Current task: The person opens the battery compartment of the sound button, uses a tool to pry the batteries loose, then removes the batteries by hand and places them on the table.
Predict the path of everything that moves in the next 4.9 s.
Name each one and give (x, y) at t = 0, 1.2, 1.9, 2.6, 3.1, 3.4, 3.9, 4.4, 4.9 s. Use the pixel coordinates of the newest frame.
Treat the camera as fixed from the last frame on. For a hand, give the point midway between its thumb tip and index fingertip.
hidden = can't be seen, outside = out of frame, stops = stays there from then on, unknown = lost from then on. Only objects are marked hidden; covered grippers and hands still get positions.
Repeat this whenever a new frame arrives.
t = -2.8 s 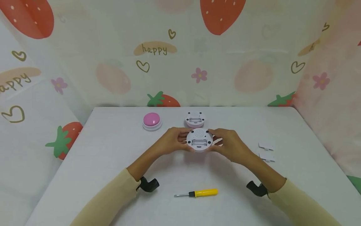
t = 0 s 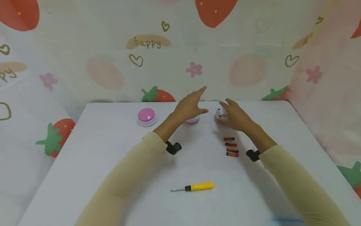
white and pink round sound button: (147, 117) (147, 117) (145, 116) (144, 116) (147, 114) (152, 115) (165, 123) (181, 131) (186, 138)
left hand: (203, 100) (144, 107) (146, 115) (146, 114) (148, 113) (152, 113) (166, 119) (177, 131) (179, 135)
right hand: (214, 112) (160, 111) (147, 119) (146, 119) (149, 117) (155, 119) (169, 124) (184, 130) (190, 133)

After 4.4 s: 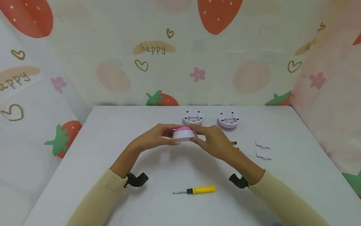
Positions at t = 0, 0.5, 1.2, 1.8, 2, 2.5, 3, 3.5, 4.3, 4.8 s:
white and pink round sound button: (184, 134) (189, 141) (191, 147) (194, 153) stops
white battery cover: hidden (189, 137) (188, 141) (188, 148) (186, 148) (186, 150) (186, 154) (186, 156) (191, 159) (191, 157)
left hand: (180, 134) (182, 138) (184, 143) (184, 151) (183, 147) (182, 145) (180, 149) (179, 153) (179, 155) (186, 148)
right hand: (187, 133) (192, 136) (194, 141) (194, 144) (194, 143) (196, 143) (196, 144) (193, 149) stops

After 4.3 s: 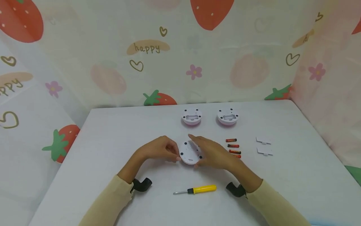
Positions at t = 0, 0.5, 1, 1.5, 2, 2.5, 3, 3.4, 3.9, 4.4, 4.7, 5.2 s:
left hand: (178, 155) (186, 147) (186, 150) stops
right hand: (189, 149) (190, 146) (188, 148) (188, 154) (189, 158) (189, 158) (190, 158) (190, 158) (191, 159) (190, 158) (189, 157) (191, 154)

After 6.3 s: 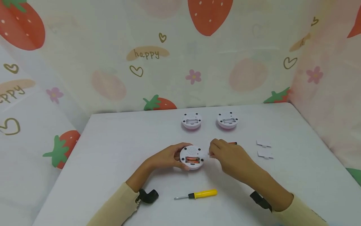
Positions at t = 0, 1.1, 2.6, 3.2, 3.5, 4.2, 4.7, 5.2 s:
white battery cover: (208, 153) hidden (266, 166) stops
yellow-handled screwdriver: (196, 195) (196, 195) (196, 195) (195, 195) (196, 192) (209, 150) (212, 148) (212, 147)
right hand: (209, 153) (260, 162) (209, 184) (201, 190) (201, 186) (213, 151) (214, 146) (211, 144)

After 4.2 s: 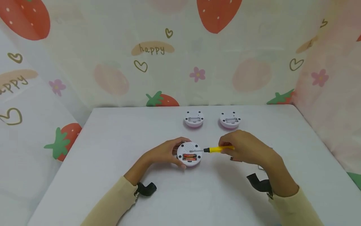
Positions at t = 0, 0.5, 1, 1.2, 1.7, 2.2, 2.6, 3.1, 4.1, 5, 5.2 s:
right hand: (216, 151) (217, 146) (214, 143) (211, 143) (209, 145) (207, 146) (205, 148) (206, 146) stops

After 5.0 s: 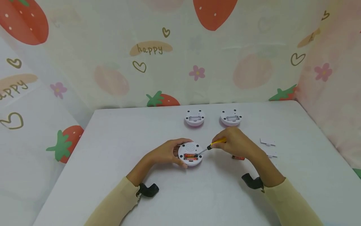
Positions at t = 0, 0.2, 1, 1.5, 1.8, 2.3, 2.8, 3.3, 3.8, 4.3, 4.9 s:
right hand: (208, 144) (208, 144) (208, 144) (208, 144) (208, 144) (209, 144) (208, 146) (207, 148) (206, 150) stops

